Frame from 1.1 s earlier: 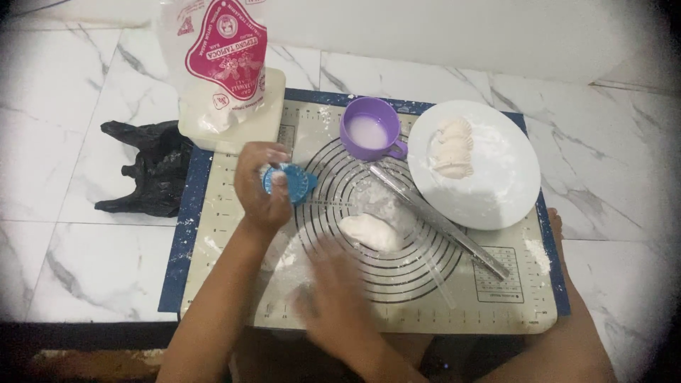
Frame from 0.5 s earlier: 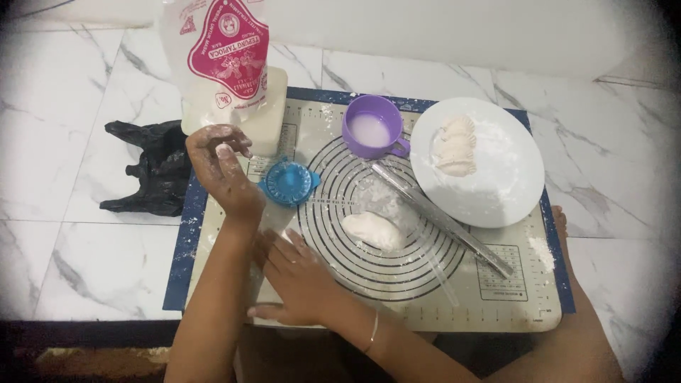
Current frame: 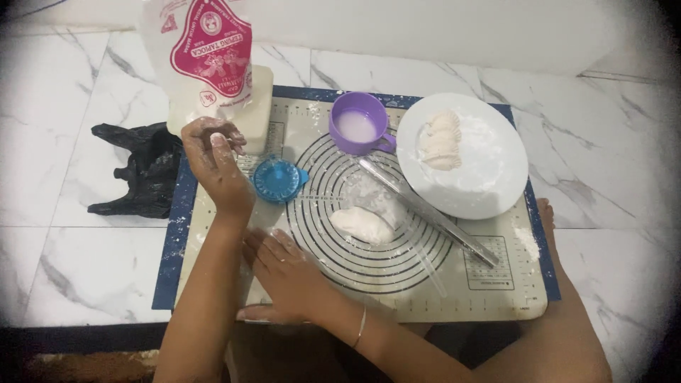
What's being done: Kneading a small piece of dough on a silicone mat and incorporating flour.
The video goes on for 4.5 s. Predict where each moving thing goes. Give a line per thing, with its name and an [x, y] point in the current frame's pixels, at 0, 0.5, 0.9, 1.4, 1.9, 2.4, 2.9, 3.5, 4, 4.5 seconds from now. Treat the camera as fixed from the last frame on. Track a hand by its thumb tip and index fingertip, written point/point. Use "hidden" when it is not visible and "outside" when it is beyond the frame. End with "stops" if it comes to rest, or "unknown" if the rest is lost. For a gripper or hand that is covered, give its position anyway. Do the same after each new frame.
small piece of white dough: [361, 224] [361, 224] [361, 224] [361, 224] [350, 220] [347, 212] [347, 211] [346, 211] [352, 231] [347, 243]
left hand: [218, 137]/[217, 124] [195, 126]/[204, 116] [197, 122]/[205, 111] [200, 121]/[210, 111] [204, 118]/[213, 111] [209, 118]/[215, 112] [212, 118]/[214, 112] [214, 119]/[218, 112] [217, 119]/[222, 112] [221, 117]/[224, 111]
right hand: [237, 315]/[245, 244] [335, 227]/[315, 221] [376, 206]/[360, 201] [378, 212]/[364, 200] [328, 226]/[345, 202] [329, 208]/[343, 201] [332, 211]/[341, 200] [330, 207]/[338, 197] [334, 238]/[338, 212] [330, 256]/[338, 228]

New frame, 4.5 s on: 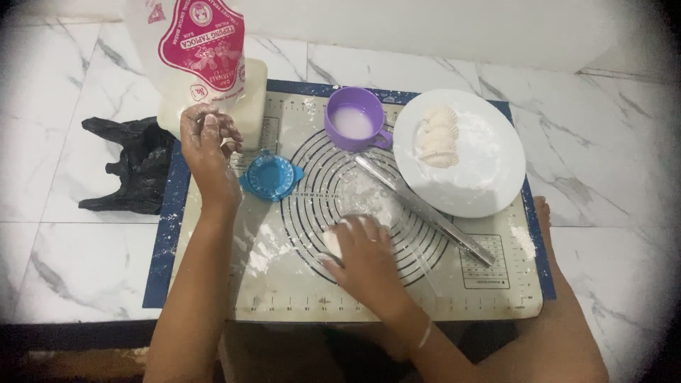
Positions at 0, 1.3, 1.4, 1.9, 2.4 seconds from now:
small piece of white dough: [340, 242] [333, 230] [332, 229] [374, 240] hidden
left hand: [210, 113]/[213, 107] [234, 123]/[240, 118] [268, 137]/[268, 129] [386, 250]/[373, 220] [388, 240]/[368, 218]
right hand: [323, 255]/[332, 226] [311, 218]/[325, 211] [327, 215]/[331, 207] [431, 213]/[395, 210] [429, 213]/[389, 213]

